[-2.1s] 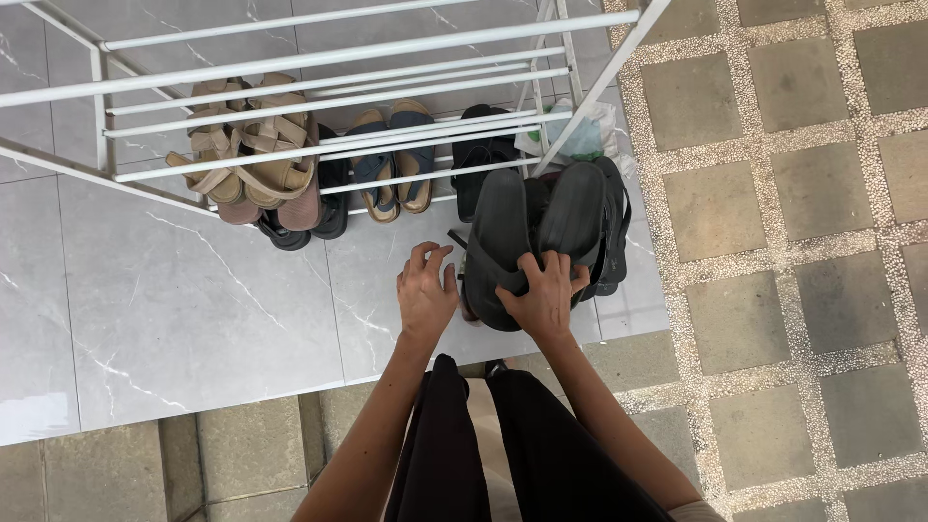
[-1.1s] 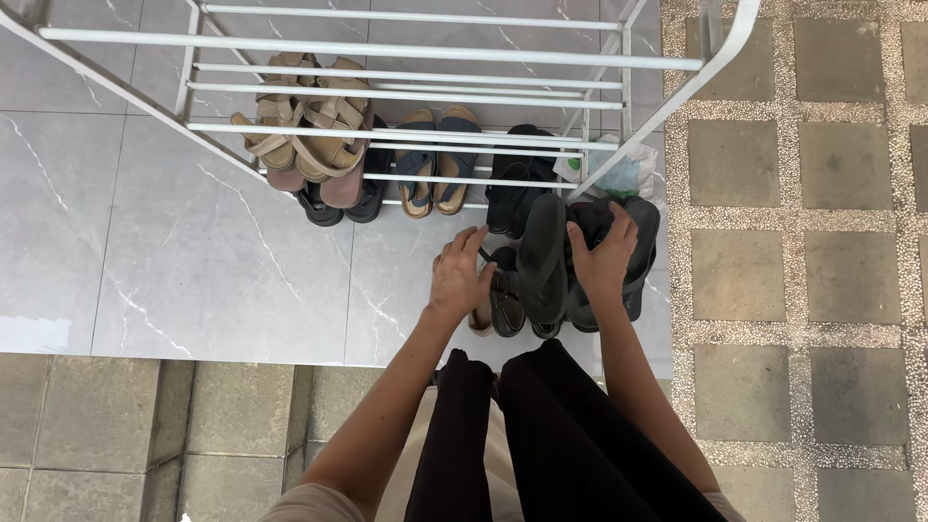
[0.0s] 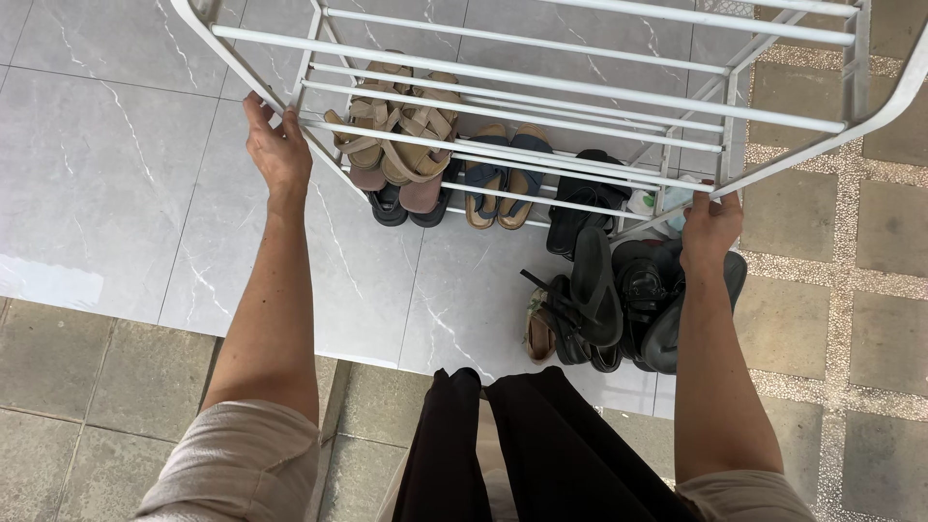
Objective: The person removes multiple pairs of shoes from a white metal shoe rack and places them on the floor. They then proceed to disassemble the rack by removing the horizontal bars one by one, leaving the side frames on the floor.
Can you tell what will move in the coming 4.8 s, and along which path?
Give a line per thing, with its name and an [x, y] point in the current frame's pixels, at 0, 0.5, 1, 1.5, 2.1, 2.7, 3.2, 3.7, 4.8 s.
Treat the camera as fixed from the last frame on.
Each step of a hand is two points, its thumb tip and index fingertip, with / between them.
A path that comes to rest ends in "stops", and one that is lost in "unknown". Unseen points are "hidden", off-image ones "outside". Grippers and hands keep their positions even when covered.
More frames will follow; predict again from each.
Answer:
white metal shoe rack: [515, 109] [491, 106] [466, 104] [439, 111] [423, 133] [409, 143] stops
pair of black cross-strap sandals: [587, 199] [587, 199] [587, 199] [587, 199] [587, 199] [518, 206] [513, 212] [602, 287] [626, 180]
left hand: [285, 110]/[261, 89] [243, 111]/[223, 98] [209, 132]/[177, 114] [194, 188]/[166, 175] [206, 225]/[164, 218] [408, 284]/[365, 259] [444, 291]/[416, 263] [567, 324]/[553, 299] [472, 306]/[451, 284]
right hand: [699, 187]/[703, 180] [670, 179]/[672, 171] [643, 167]/[646, 157] [625, 159]/[627, 152] [602, 188]/[623, 164] [500, 255]/[544, 250] [510, 250]/[517, 248] [600, 321]/[598, 320] [504, 268]/[505, 263]

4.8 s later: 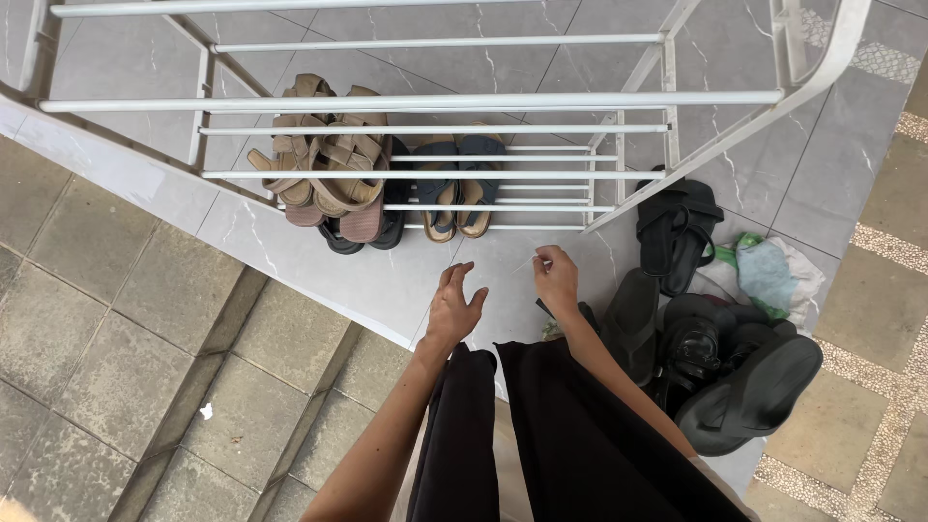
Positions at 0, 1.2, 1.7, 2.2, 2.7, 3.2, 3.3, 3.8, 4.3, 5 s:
pair of blue cork-sole sandals: [457, 186] [437, 188] [496, 270] [687, 233] [691, 215] [686, 226] [686, 224] [650, 250] stops
tan strappy sandal: [296, 142] [296, 142] [296, 142] [296, 142] [296, 142] [296, 142] [296, 142] [296, 142] [296, 142] [312, 157]
left hand: [484, 292]/[469, 265] [450, 260]/[429, 235] [494, 284]/[469, 271] [633, 287]/[603, 244] [655, 283]/[634, 234] [647, 292]/[634, 240] [639, 291]/[625, 240] [507, 267]/[505, 244] [330, 266]/[312, 244] [342, 205]/[300, 196]
right hand: [534, 259]/[537, 254] [472, 214]/[478, 208] [519, 277]/[530, 270] [677, 251]/[694, 244] [684, 233]/[696, 232] [663, 265]/[689, 260] [664, 258]/[687, 252] [536, 254]/[538, 246] [388, 261]/[394, 247] [351, 205]/[406, 198]

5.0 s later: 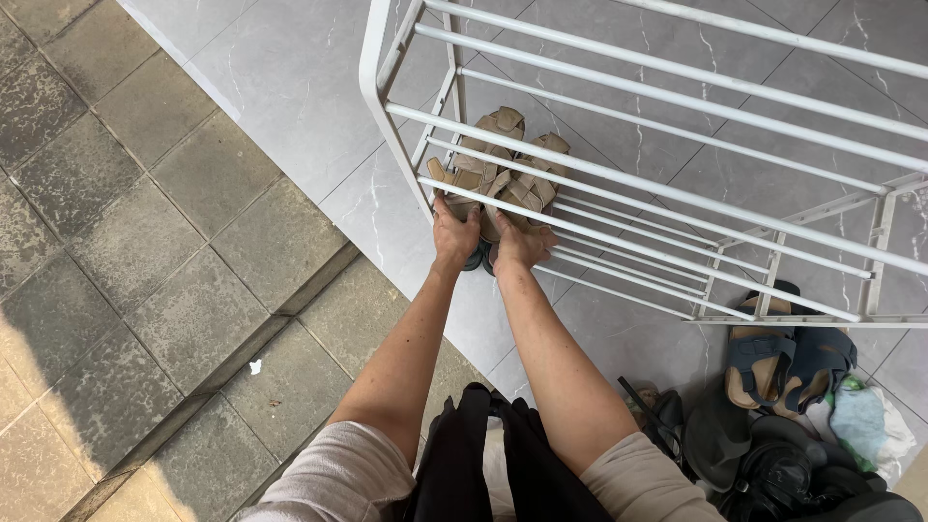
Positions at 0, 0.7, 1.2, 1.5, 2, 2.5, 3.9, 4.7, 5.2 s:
tan strappy sandal: [478, 160] [468, 157] [467, 217] [490, 273] [589, 345] [703, 391] [751, 390] stops
tan strappy sandal: [529, 186] [518, 181] [545, 229] [553, 277] [641, 362] [776, 421] [788, 431] [786, 454] [786, 454]
dusty pink flip-flop: [453, 210] [453, 210] [453, 210] [453, 210] [453, 210] [453, 210] [453, 210] [453, 210] [436, 198]
dusty pink flip-flop: [507, 233] [507, 233] [507, 233] [507, 233] [507, 233] [507, 233] [507, 233] [507, 233] [482, 220]
left hand: [476, 211]/[436, 188] [466, 195]/[461, 196] [464, 259]/[458, 260] [483, 313]/[477, 309] [566, 382]/[556, 371] [665, 417]/[648, 406] [658, 390]/[649, 374] [410, 250]/[383, 250] [415, 233]/[416, 234]
right hand: [494, 215]/[543, 226] [512, 202]/[519, 209] [553, 255]/[545, 251] [561, 302]/[547, 298] [628, 386]/[608, 371] [748, 440]/[738, 430] [740, 423]/[773, 425] [496, 298]/[499, 290] [468, 258]/[470, 261]

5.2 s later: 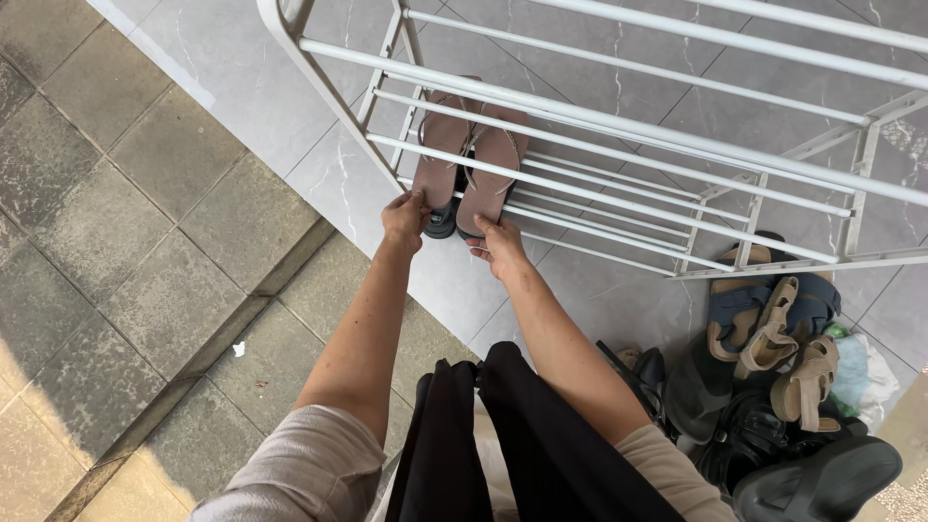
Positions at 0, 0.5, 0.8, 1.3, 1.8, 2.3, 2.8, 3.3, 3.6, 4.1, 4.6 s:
dusty pink flip-flop: [441, 149] [474, 199] [527, 261] [694, 369] [804, 334] [765, 309] [790, 318] [802, 333] stops
dusty pink flip-flop: [492, 170] [546, 203] [611, 265] [803, 405] [892, 385] [823, 339] [806, 348] [825, 350] [838, 374] stops
pair of chunky black sandals: [452, 210] [452, 210] [452, 210] [452, 210] [452, 210] [452, 210] [452, 210] [452, 210] [452, 210] [452, 210] [466, 195]
left hand: [418, 193]/[419, 195] [451, 256]/[448, 252] [471, 299]/[470, 294] [595, 377]/[596, 367] [724, 350]/[716, 337] [701, 335]/[689, 315] [712, 348]/[702, 321] [653, 328]/[645, 306] [607, 318]/[601, 302] [480, 278]/[472, 268] [463, 230]/[438, 211]
right hand: [477, 215]/[478, 219] [533, 263]/[532, 253] [606, 319]/[599, 304] [799, 445]/[791, 436] [837, 401]/[829, 399] [786, 359]/[791, 353] [747, 352]/[769, 348] [762, 350]/[786, 358] [732, 342]/[758, 339] [554, 310]/[555, 304] [488, 286]/[490, 280]

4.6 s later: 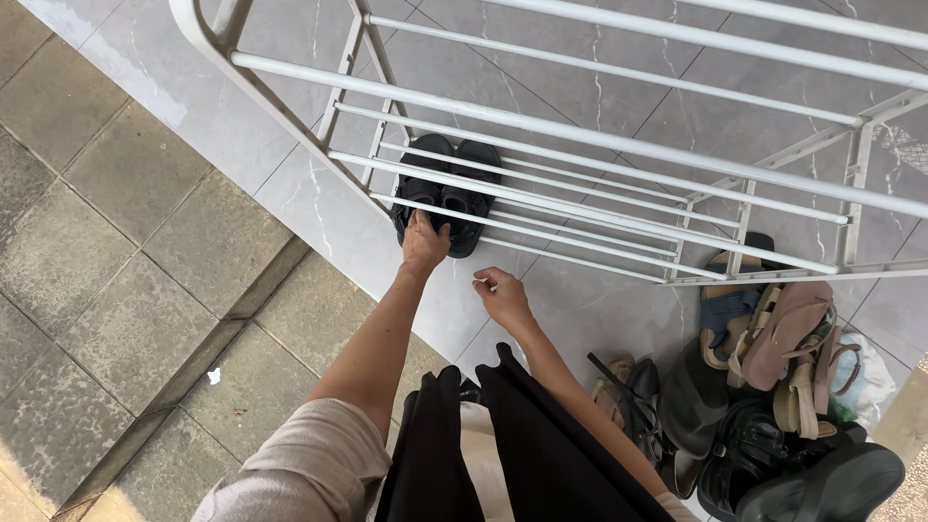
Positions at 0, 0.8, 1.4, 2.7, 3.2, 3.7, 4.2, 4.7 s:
pair of chunky black sandals: [447, 193] [442, 198] [463, 265] [877, 320] [858, 263] [834, 218] stops
left hand: [446, 228]/[420, 211] [428, 214]/[422, 205] [457, 269]/[448, 258] [844, 409]/[886, 373] [781, 335]/[802, 303] [748, 315]/[766, 287] [727, 251]/[759, 230] [398, 127]/[338, 106]
right hand: [475, 284]/[476, 277] [506, 279]/[507, 271] [514, 280]/[513, 281] [856, 333]/[842, 352] [880, 259]/[879, 273] [926, 227]/[926, 222] outside [738, 150]/[739, 147]

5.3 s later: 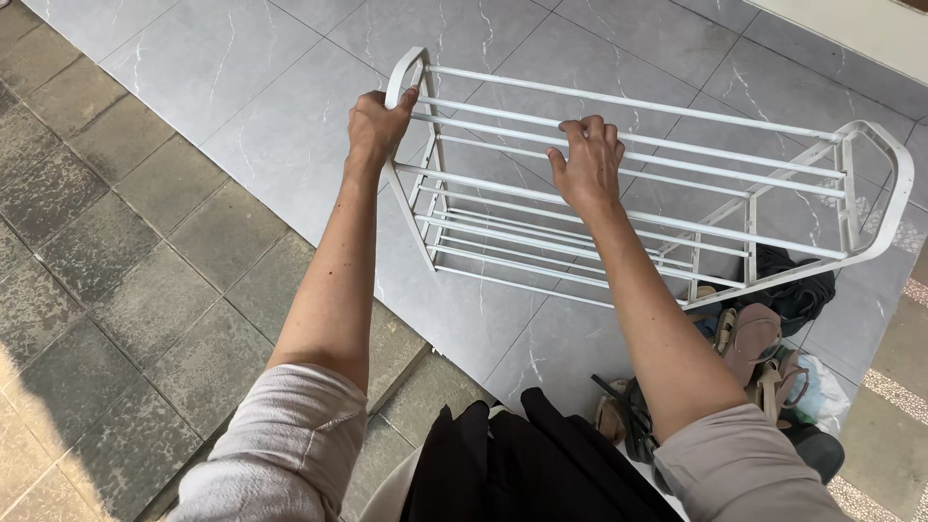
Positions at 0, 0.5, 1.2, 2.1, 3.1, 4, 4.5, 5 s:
white rack bar: [624, 136] [608, 134] [602, 134] [600, 133] [609, 139] [594, 136] [627, 153] [746, 175]
white rack bar: [624, 154] [624, 154] [624, 154] [615, 139] [612, 138] [612, 138] [606, 152] [567, 159]
left hand: [414, 92]/[390, 109] [390, 110]/[388, 107] [380, 106]/[384, 99] [405, 79]/[390, 106] [357, 48]/[390, 99] [345, 90]/[313, 74] [522, 142]/[504, 135] [659, 182]/[662, 167]
right hand: [549, 152]/[561, 130] [510, 144]/[527, 137] [506, 148]/[516, 153] [516, 128]/[529, 122] [524, 132]/[544, 141] [525, 138]/[541, 135] [595, 174]/[602, 138] [853, 160]/[849, 178]

